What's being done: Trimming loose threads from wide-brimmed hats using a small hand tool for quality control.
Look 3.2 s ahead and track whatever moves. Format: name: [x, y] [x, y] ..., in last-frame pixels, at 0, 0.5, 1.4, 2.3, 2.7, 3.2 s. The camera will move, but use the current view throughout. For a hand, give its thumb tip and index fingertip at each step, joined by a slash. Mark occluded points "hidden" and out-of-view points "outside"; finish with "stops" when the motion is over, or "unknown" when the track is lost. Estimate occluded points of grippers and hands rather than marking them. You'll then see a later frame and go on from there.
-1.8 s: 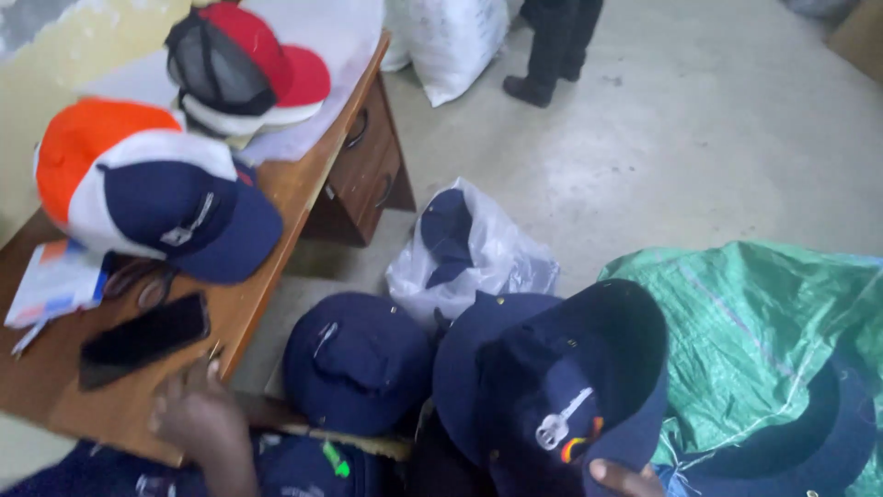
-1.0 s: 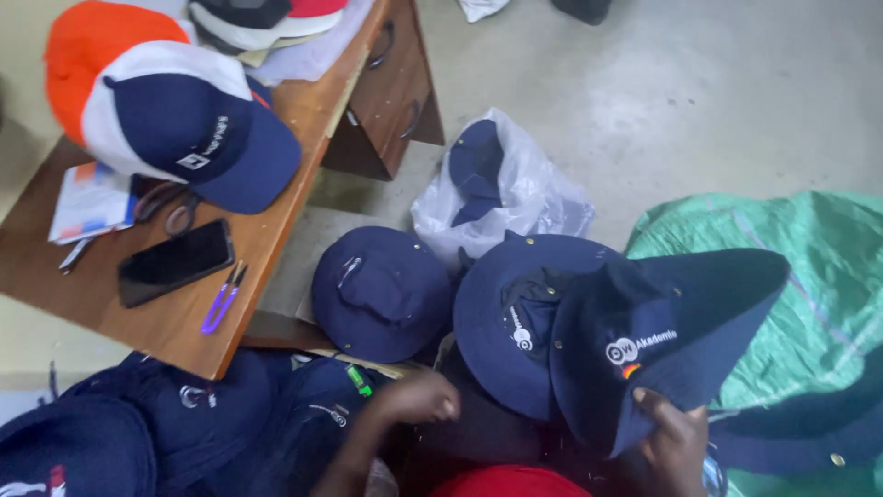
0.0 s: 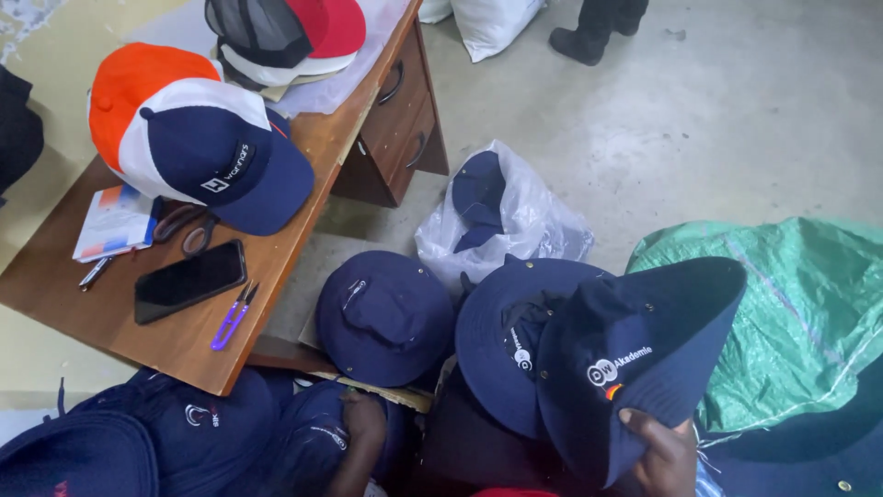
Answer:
green lighter: [397, 387] [441, 361] [573, 344] [604, 360] [607, 362] [596, 361]
navy wide-brimmed hat with logos: [628, 362] [621, 357] [639, 344] [675, 344] stops
left hand: [363, 395]/[350, 390] [439, 366]/[436, 364] [578, 371]/[582, 359] [589, 381]/[598, 389] [591, 370]/[596, 393] [583, 351]/[571, 387]
right hand: [627, 413]/[642, 376] [618, 412]/[637, 375] [626, 421]/[628, 400] [625, 423]/[625, 409] [615, 425]/[620, 404] [602, 423]/[608, 397]

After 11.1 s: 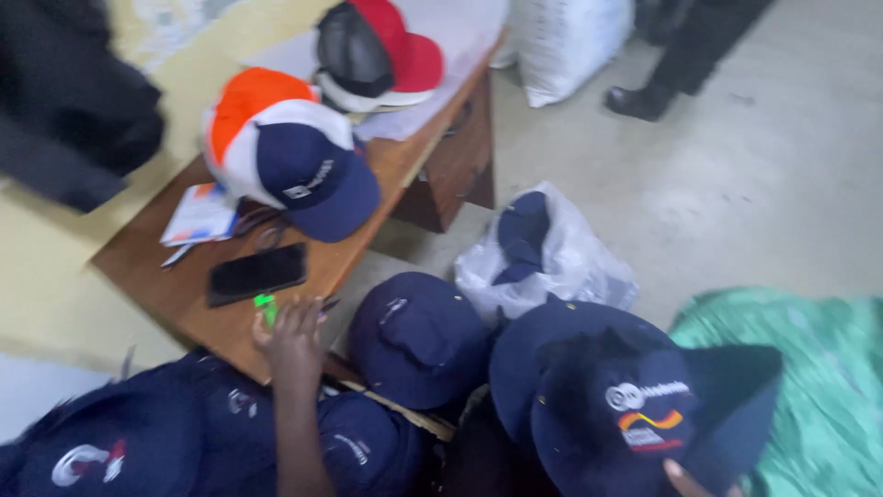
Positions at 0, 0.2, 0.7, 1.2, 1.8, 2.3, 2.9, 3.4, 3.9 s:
purple thread snips: [326, 306] [368, 316] hidden hidden hidden hidden hidden hidden [597, 412]
green lighter: [266, 309] [283, 319] stops
navy wide-brimmed hat with logos: [642, 411] [652, 419] [663, 417] [660, 412] [662, 410] [664, 413] stops
left hand: [319, 324]/[319, 304] [371, 333]/[386, 341] [632, 448]/[640, 410] [636, 461]/[644, 420] [637, 451]/[652, 421] [634, 448]/[649, 417] [629, 446]/[654, 419] [624, 450]/[654, 419] [621, 433]/[626, 399]
right hand: [673, 479]/[681, 457] [678, 484]/[677, 453] [687, 453]/[680, 422] [686, 442]/[672, 416] [685, 444]/[670, 418] [690, 444]/[678, 424] [694, 444]/[675, 428] [699, 446]/[682, 427] [706, 445]/[699, 426]

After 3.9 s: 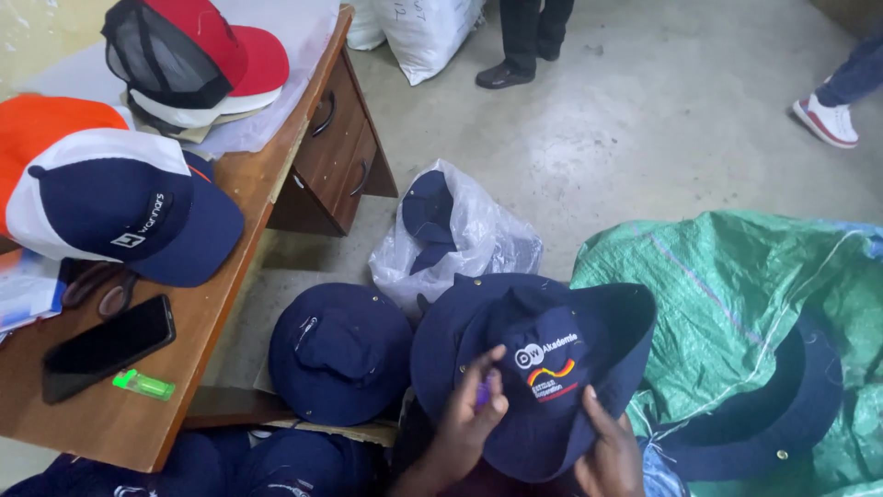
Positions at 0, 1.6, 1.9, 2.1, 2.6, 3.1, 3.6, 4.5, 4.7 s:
purple thread snips: [486, 391] hidden hidden hidden [471, 368] [483, 391] [499, 421] [533, 421] [533, 421]
navy wide-brimmed hat with logos: [555, 373] [536, 377] [522, 365] [521, 373] [526, 364] [587, 375] [555, 378] stops
left hand: [508, 405]/[511, 369] [477, 369]/[477, 342] [469, 341]/[472, 321] [467, 341]/[475, 324] [458, 370]/[469, 344] [522, 419]/[530, 410] [517, 432]/[517, 373] [533, 420]/[538, 392] [534, 416]/[540, 397]

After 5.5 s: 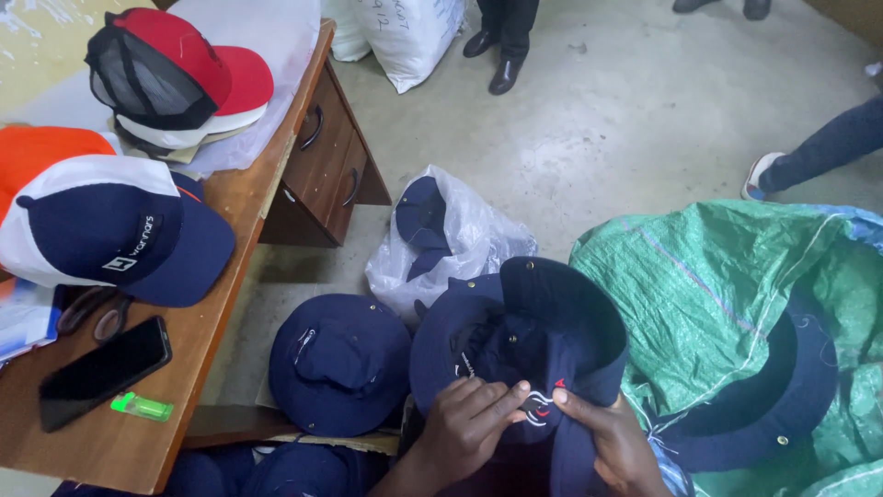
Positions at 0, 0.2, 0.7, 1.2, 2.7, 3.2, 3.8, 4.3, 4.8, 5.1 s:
purple thread snips: [528, 414] [529, 414] [531, 414] [533, 413] hidden hidden [395, 372] [432, 386] [472, 401] [497, 411]
navy wide-brimmed hat with logos: [555, 366] [552, 365] [553, 368] [555, 368] [377, 341] [340, 363] stops
navy wide-brimmed hat with logos: [458, 342] [458, 342] [458, 342] [458, 342] [458, 342] [458, 342] [543, 319] [481, 362] [494, 378] [576, 366]
left hand: [524, 410]/[527, 386] [525, 409]/[528, 386] [529, 412]/[532, 388] [530, 413]/[534, 391] [337, 386]/[324, 365] [362, 370]/[366, 365] [420, 349]/[437, 349] [507, 390]/[500, 356] [502, 414]/[511, 401] [536, 416]/[506, 355]
right hand: [552, 396]/[553, 361] [553, 396]/[556, 360] [551, 399]/[554, 367] [554, 401]/[557, 366] [586, 377]/[563, 364] [562, 389]/[556, 379] [621, 368]/[615, 353] [522, 405]/[510, 380] [543, 428]/[520, 397] [569, 410]/[558, 368]

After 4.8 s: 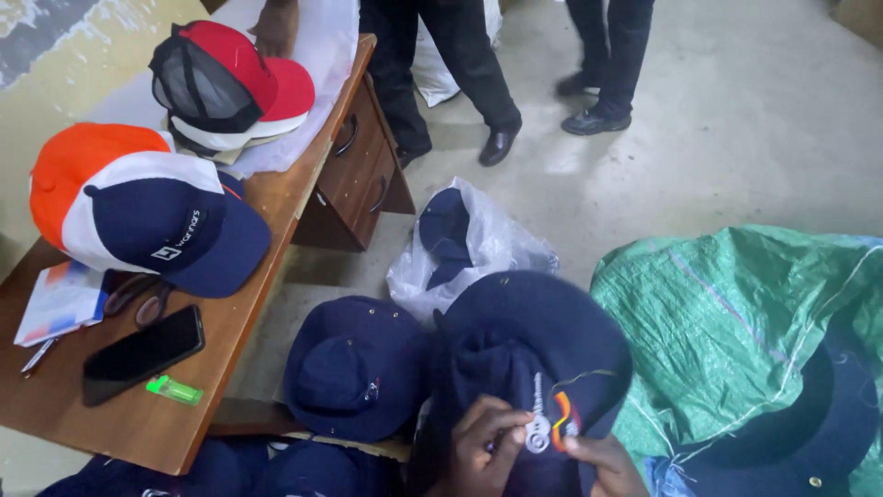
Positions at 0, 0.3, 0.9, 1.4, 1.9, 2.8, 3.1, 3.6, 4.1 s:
purple thread snips: [492, 413] [517, 424] [509, 403] [511, 407] [518, 410] [515, 407] [510, 408] [508, 404] hidden
navy wide-brimmed hat with logos: [531, 380] [604, 369] [597, 345] [593, 344] [581, 339] [605, 344] [604, 352] [600, 360] [596, 358]
left hand: [523, 428]/[532, 416] [556, 433]/[528, 369] [525, 413]/[537, 387] [519, 415]/[537, 395] [536, 430]/[546, 403] [537, 415]/[544, 402] [536, 418]/[540, 396] [532, 414]/[536, 391] [552, 436]/[537, 381]
right hand: [562, 446]/[540, 413] [590, 429]/[579, 386] [578, 404]/[575, 368] [580, 406]/[577, 369] [576, 413]/[572, 377] [575, 418]/[579, 381] [573, 420]/[572, 383] [566, 427]/[568, 388] [560, 431]/[561, 393]

